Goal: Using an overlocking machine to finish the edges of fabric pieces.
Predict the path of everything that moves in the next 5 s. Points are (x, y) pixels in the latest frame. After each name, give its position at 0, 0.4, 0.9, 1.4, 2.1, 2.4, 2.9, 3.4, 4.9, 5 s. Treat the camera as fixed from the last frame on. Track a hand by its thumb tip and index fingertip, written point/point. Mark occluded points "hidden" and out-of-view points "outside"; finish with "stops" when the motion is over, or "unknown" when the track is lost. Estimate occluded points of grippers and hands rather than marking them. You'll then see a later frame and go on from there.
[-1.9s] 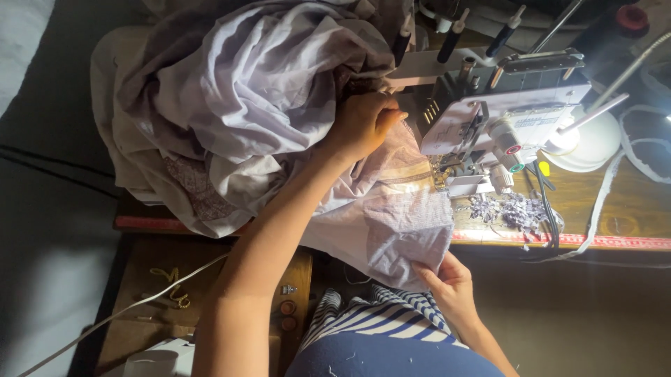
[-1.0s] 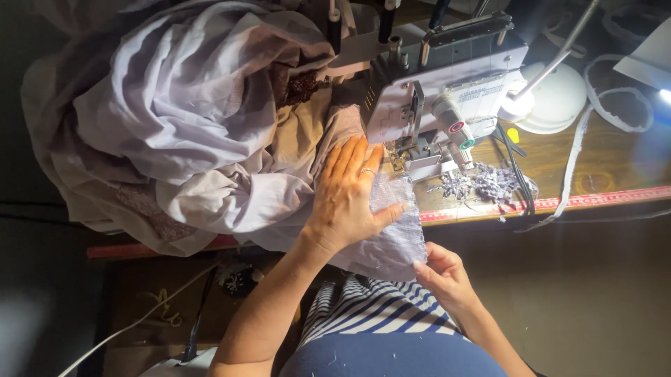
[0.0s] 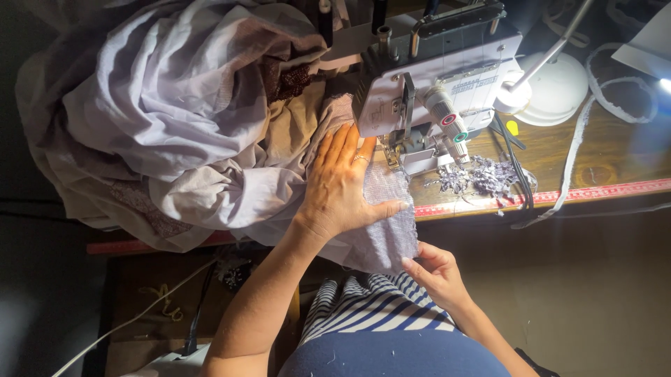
large pale lavender fabric sheet: (210, 136) (208, 136) (208, 136) (206, 135) (208, 128) (210, 128) (223, 119) stops
left hand: (404, 206)/(371, 134) (405, 209)/(366, 136) (406, 203)/(374, 145) (407, 204)/(372, 131) (402, 203)/(374, 130) (406, 207)/(369, 137) (410, 207)/(377, 125) (423, 198)/(377, 108) (414, 191)/(366, 97) (418, 189)/(366, 98)
right hand: (404, 261)/(396, 258) (406, 252)/(403, 253) (397, 244)/(401, 251) (402, 237)/(405, 244) (403, 232)/(404, 240) (397, 236)/(399, 235) (403, 241)/(405, 246) (413, 219)/(407, 232) (417, 217)/(411, 215) (418, 214)/(409, 215)

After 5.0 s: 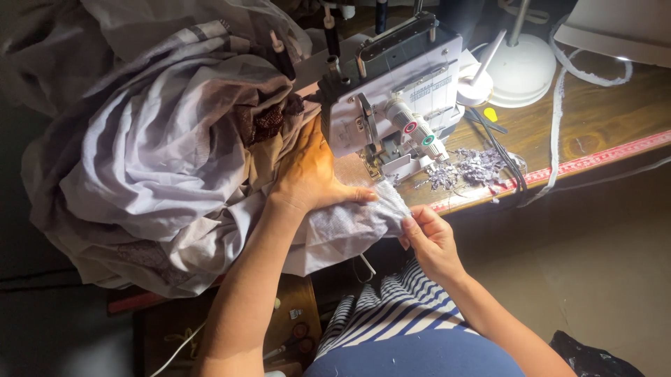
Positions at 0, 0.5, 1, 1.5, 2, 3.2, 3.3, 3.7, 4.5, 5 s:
large pale lavender fabric sheet: (199, 168) (200, 165) (202, 162) (198, 158) (202, 138) (187, 197) (188, 199) (190, 198) stops
left hand: (392, 201)/(330, 123) (384, 191)/(326, 121) (370, 182)/(325, 91) (238, 234)/(198, 211) (80, 18)/(60, 1) (373, 220)/(357, 183) (372, 221)/(357, 182) (381, 224)/(354, 175) (381, 222)/(346, 166) (383, 228)/(370, 202)
right hand: (407, 220)/(399, 222) (393, 224)/(392, 221) (391, 221)/(403, 207) (351, 243)/(347, 235) (412, 246)/(400, 245) (394, 309)/(395, 300) (396, 313)/(402, 310) (399, 307)/(399, 301) (406, 280)/(409, 284) (407, 278)/(411, 280)

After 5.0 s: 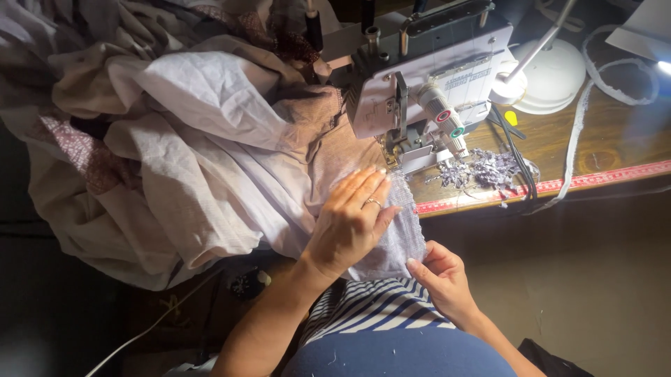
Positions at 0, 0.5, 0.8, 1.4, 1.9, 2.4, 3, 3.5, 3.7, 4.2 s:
left hand: (399, 206)/(389, 179) (397, 202)/(382, 164) (398, 206)/(380, 153) (393, 199)/(374, 141) (396, 208)/(372, 135) (392, 200)/(379, 159) (385, 191)/(376, 148) (386, 199)/(370, 138) (384, 204)/(372, 132) (376, 193)/(369, 124)
right hand: (411, 262)/(414, 265) (415, 254)/(415, 255) (412, 246)/(412, 247) (408, 237)/(411, 238) (407, 231)/(410, 232) (407, 234)/(410, 233) (411, 221)/(411, 216) (406, 222)/(409, 217) (396, 231)/(403, 223) (401, 217)/(403, 213)

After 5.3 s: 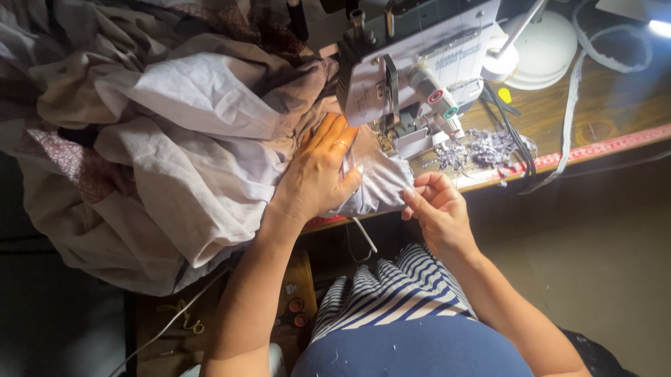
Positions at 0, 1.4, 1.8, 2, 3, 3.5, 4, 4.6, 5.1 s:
large pale lavender fabric sheet: (191, 147) (204, 154) (204, 163) (203, 131) (223, 176) (195, 167) stops
left hand: (356, 172)/(356, 124) (245, 133)/(227, 129) (205, 60)/(116, 10) (267, 137)/(209, 70) (370, 176)/(359, 137) (385, 189)/(363, 128) (393, 187)/(358, 126) (405, 202)/(375, 155) (404, 196)/(365, 141)
right hand: (407, 188)/(416, 180) (394, 226)/(378, 215) (417, 287)/(387, 252) (418, 277)/(413, 274) (404, 300)/(405, 314) (406, 293)/(414, 313) (420, 269)/(416, 288) (422, 268)/(446, 282) (428, 261)/(440, 280)

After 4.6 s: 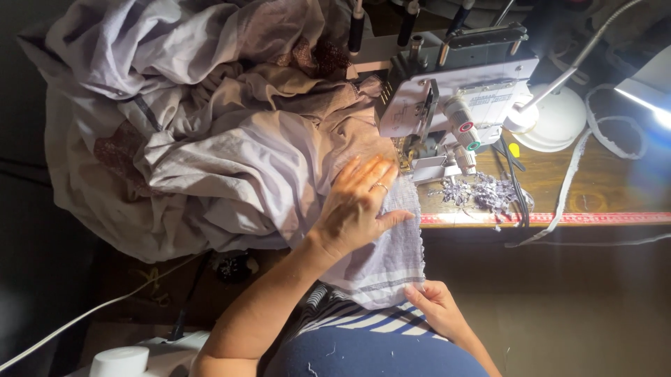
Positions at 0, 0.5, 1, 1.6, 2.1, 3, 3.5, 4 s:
left hand: (413, 217)/(394, 168) (412, 212)/(388, 154) (409, 212)/(385, 141) (405, 202)/(378, 149) (404, 205)/(392, 163) (402, 207)/(386, 142) (410, 206)/(395, 168) (410, 209)/(393, 152)
right hand: (406, 288)/(426, 308) (414, 283)/(421, 305) (417, 278)/(425, 298) (417, 271)/(413, 287) (410, 274)/(398, 273) (401, 258)/(405, 275) (403, 254)/(397, 266) (407, 246)/(401, 257)

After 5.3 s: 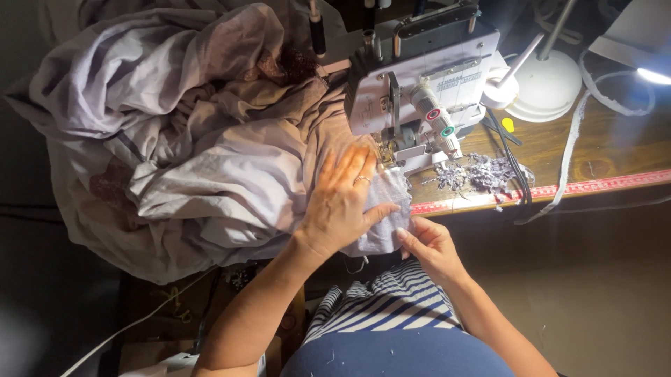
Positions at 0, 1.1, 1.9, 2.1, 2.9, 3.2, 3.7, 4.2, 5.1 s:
large pale lavender fabric sheet: (208, 147) (209, 145) (208, 145) (209, 146) (223, 162) (208, 157) stops
left hand: (401, 208)/(372, 155) (391, 200)/(377, 156) (380, 190)/(369, 140) (381, 202)/(370, 150) unknown
right hand: (396, 232)/(398, 245) (413, 212)/(409, 220) (419, 218)/(411, 217) (411, 217)/(406, 219) (404, 251)/(389, 249) (404, 271)/(393, 271) (420, 259)/(415, 269) (419, 251)/(417, 265) (406, 248)/(407, 252)

